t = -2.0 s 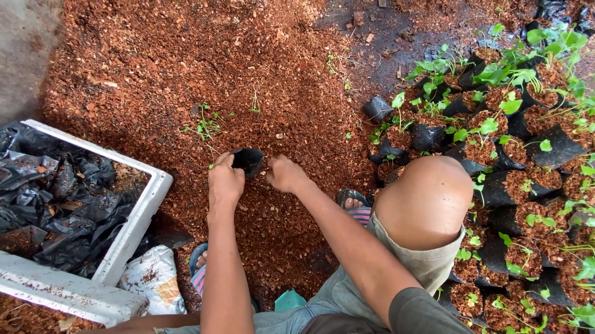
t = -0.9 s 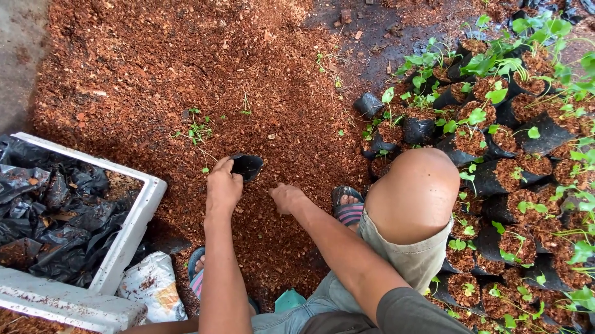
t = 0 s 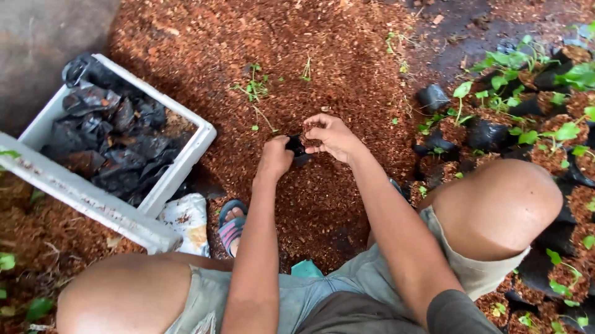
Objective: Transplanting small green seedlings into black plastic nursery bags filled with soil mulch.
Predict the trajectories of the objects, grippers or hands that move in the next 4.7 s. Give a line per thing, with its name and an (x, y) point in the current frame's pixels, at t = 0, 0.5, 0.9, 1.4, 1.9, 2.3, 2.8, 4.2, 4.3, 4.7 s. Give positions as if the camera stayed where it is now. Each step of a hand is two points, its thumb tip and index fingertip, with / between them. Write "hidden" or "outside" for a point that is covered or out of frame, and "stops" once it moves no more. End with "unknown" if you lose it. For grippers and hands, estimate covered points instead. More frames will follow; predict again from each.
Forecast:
small black plastic nursery bag: (297, 150) (288, 145) (259, 122) (249, 132) (244, 130) (252, 135) (294, 150) (294, 168) stops
left hand: (289, 153)/(290, 141) (276, 149)/(279, 136) (245, 129)/(244, 112) (233, 139)/(230, 121) (231, 136)/(228, 120) (238, 138)/(238, 122) (282, 155)/(283, 138) (285, 172)/(283, 154) (285, 169)/(283, 153) (288, 159)/(287, 156)
right hand: (307, 137)/(305, 125) (312, 139)/(307, 136) (261, 197)/(249, 191) (311, 167)/(309, 155) (279, 157)/(279, 146) (301, 136)/(299, 135) (314, 169)/(314, 148) (304, 105)/(298, 105) (306, 106)/(303, 108) (318, 184)/(315, 169)

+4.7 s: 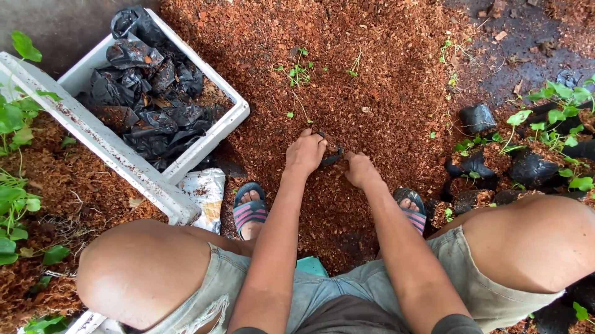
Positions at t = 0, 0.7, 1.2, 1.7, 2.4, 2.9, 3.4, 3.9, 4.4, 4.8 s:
small black plastic nursery bag: (331, 153) (326, 150) (326, 150) (324, 142) (320, 148) (321, 151) (323, 151) (318, 154) stops
small green seedling with long stem: (298, 106) (298, 106) (298, 106) (298, 106) (298, 106) (298, 106) (298, 106) (304, 85) (316, 136) (335, 117)
left hand: (323, 144)/(321, 141) (313, 148)/(317, 121) (313, 147)/(309, 135) (314, 145)/(312, 137) (314, 147)/(317, 140) (311, 144)/(308, 144) (316, 121)/(310, 112) (304, 101)/(304, 101) (316, 122)/(317, 132) (298, 108)/(295, 111)
right hand: (346, 174)/(346, 159) (339, 135)/(332, 132) (325, 170)/(323, 159) (322, 163)/(316, 155) (319, 167)/(314, 161) (312, 173)/(313, 156) (315, 156)/(318, 151) (337, 126)/(334, 126) (328, 135)/(325, 123) (329, 136)/(326, 134)

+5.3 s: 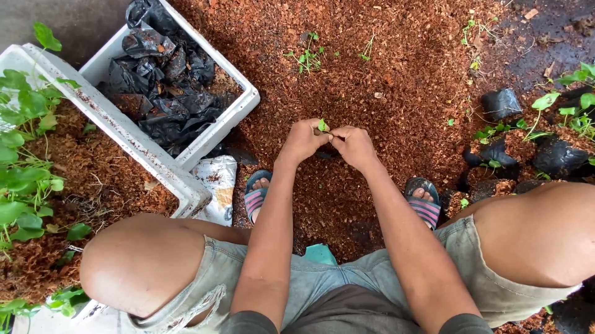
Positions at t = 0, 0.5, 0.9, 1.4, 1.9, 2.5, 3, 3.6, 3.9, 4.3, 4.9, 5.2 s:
small black plastic nursery bag: (326, 148) (326, 148) (328, 142) (331, 144) (332, 144) (331, 142) (328, 137) (326, 135) (327, 135) (338, 144) (343, 141) (343, 134)
small green seedling with long stem: (323, 128) (321, 121) (321, 132) (325, 131) (325, 130) (323, 130) (337, 147) (339, 151) (339, 147) (339, 133) stops
right hand: (333, 139)/(329, 134) (340, 135)/(332, 125) (337, 146)/(331, 136) (349, 136)/(342, 135) (355, 161)/(355, 151) (346, 128)/(342, 125) (353, 163)/(352, 154) (331, 113)/(326, 118) (334, 106)/(326, 117) (341, 153)/(347, 143) (344, 161)/(351, 130) (343, 148)/(351, 131)

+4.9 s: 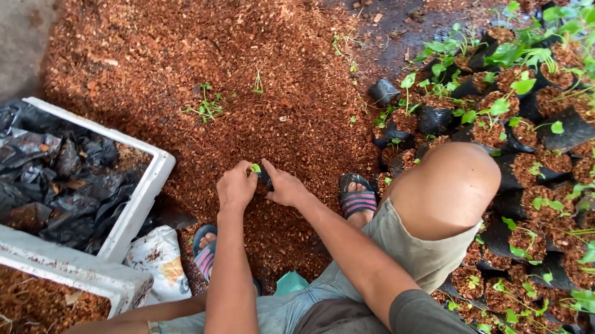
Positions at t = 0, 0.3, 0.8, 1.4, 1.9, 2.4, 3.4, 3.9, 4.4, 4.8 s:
small black plastic nursery bag: (262, 175) (259, 169) (260, 171) (252, 173) (253, 175) (250, 179) (189, 136) (234, 154) (259, 164) (256, 160)
small green seedling with long stem: (255, 168) (253, 167) (253, 166) (240, 168) (242, 172) (259, 160) (198, 113) (245, 137) (270, 151) (263, 151)
left hand: (251, 174)/(251, 172) (252, 176)/(252, 173) (252, 174)/(252, 171) (242, 173)/(242, 172) (245, 181)/(246, 177) (240, 181)/(230, 176) (170, 151)/(168, 144) (211, 156)/(214, 153) (243, 160)/(241, 159) (245, 165)/(241, 157)
right hand: (270, 194)/(266, 162) (264, 182)/(266, 164) (284, 190)/(282, 185) (261, 185)/(253, 175) (256, 180)/(262, 169) (264, 171)/(261, 170) (223, 188)/(217, 179) (275, 181)/(272, 170) (277, 168)/(274, 160) (271, 160)/(262, 155)

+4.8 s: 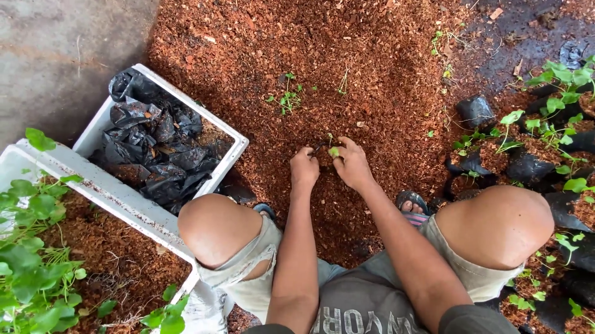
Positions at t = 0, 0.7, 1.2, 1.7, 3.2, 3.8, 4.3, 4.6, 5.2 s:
small green seedling with long stem: (332, 149) (321, 142) (323, 139) (325, 144) (317, 152) (313, 153) (311, 152) (306, 151) (306, 151)
left hand: (313, 160)/(310, 151) (318, 163)/(320, 152) (323, 160)/(324, 149) (321, 157)/(321, 154) (321, 161)/(321, 160) (320, 161)/(318, 159) (320, 158)/(318, 156) (312, 143)/(309, 134) (231, 139)/(218, 125)
right hand: (337, 159)/(330, 152) (333, 163)/(324, 155) (331, 165)/(325, 159) (325, 169)/(331, 166) (349, 165)/(348, 158) (337, 169)/(326, 164) (333, 166)/(336, 142) (350, 151)/(355, 133) (351, 172)/(362, 158)

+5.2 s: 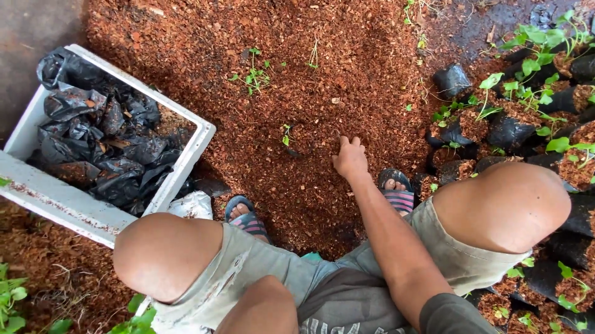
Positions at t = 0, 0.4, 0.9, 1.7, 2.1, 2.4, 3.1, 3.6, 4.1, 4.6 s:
small black plastic nursery bag: (302, 142) (302, 142) (295, 143) (295, 136) (295, 132) (295, 137) (292, 139) (286, 145) (294, 145) (289, 143)
small green seedling with long stem: (286, 136) (286, 136) (282, 138) (291, 121) (302, 143) (305, 150) (304, 151) (307, 157) (302, 156) (296, 146)
left hand: (196, 117)/(178, 100) (259, 128)/(245, 121) (287, 147)/(275, 133) (300, 142)/(299, 130) (305, 144)/(304, 137) (305, 146)/(305, 139) (304, 148)/(305, 139) (305, 152)/(306, 145) (301, 149)/(304, 142) (299, 145)/(294, 131)
right hand: (334, 158)/(343, 143) (343, 143)/(346, 135) (310, 151)/(311, 144) (312, 147)/(309, 141) (313, 144)/(308, 132) (318, 138)/(309, 129) (344, 159)/(342, 155) (309, 133)/(299, 125) (315, 142)/(308, 135) (329, 145)/(328, 145)

